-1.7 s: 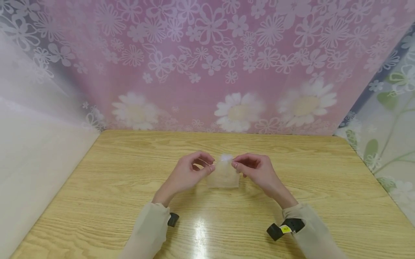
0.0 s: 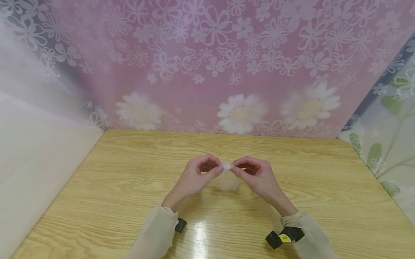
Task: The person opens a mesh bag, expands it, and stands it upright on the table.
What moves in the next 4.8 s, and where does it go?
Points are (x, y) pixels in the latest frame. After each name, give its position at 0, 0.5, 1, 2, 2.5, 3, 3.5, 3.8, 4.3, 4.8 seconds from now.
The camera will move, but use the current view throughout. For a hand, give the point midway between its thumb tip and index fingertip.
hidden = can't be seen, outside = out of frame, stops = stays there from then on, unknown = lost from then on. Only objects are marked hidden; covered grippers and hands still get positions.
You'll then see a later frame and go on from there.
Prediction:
left hand: (227, 168) (227, 169) (225, 169) (223, 171) (222, 170) (220, 170) stops

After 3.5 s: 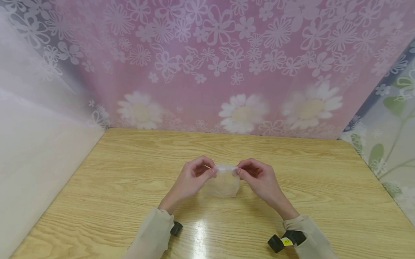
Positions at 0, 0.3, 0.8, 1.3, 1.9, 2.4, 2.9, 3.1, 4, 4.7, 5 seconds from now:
sheer white mesh drawstring bag: (224, 181) (225, 181) (225, 181) (226, 183) (226, 183) (226, 184) (226, 185) (226, 186) (227, 186) (229, 188) (232, 191)
right hand: (240, 169) (242, 169) (244, 169) (245, 166) (245, 167) (245, 167) (247, 167) stops

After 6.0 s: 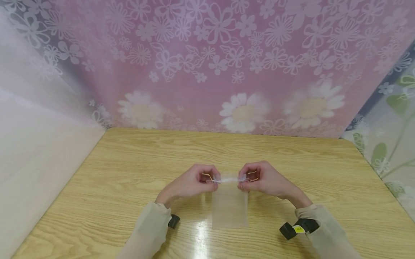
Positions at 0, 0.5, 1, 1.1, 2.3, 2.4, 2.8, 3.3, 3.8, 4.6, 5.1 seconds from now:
sheer white mesh drawstring bag: (230, 202) (229, 203) (230, 202) (233, 200) (226, 182) (226, 182) (225, 180) (226, 181) (228, 178) stops
left hand: (223, 185) (220, 185) (222, 183) (224, 180) (217, 156) (217, 156) (217, 153) (218, 153) (218, 155) (222, 167) (221, 164)
right hand: (243, 184) (246, 187) (247, 184) (247, 179) (247, 166) (247, 166) (247, 172) (244, 175) (245, 172) (248, 166) (250, 172)

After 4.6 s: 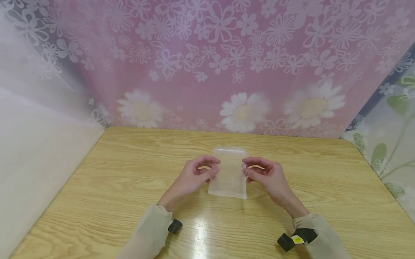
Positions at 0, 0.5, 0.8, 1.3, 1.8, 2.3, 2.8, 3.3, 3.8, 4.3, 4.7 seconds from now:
sheer white mesh drawstring bag: (229, 173) (228, 176) (228, 176) (231, 174) (229, 171) (228, 173) (228, 175) (229, 177) (229, 180) (229, 185) (231, 191)
left hand: (222, 167) (221, 164) (221, 164) (221, 166) (220, 168) (220, 165) (223, 165) (225, 166) (227, 167) (230, 169) (231, 172)
right hand: (248, 166) (250, 172) (248, 174) (251, 171) (251, 171) (250, 171) (249, 168) (248, 169) (246, 170) (244, 171) (242, 172)

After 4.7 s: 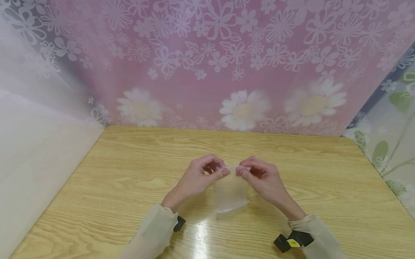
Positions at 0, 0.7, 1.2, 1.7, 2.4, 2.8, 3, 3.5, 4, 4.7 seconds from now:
sheer white mesh drawstring bag: (231, 190) (229, 187) (227, 182) (225, 180) (230, 178) (233, 179) (233, 179) (228, 180) stops
right hand: (242, 171) (240, 172) (244, 162) (242, 165) (240, 165) (240, 166) stops

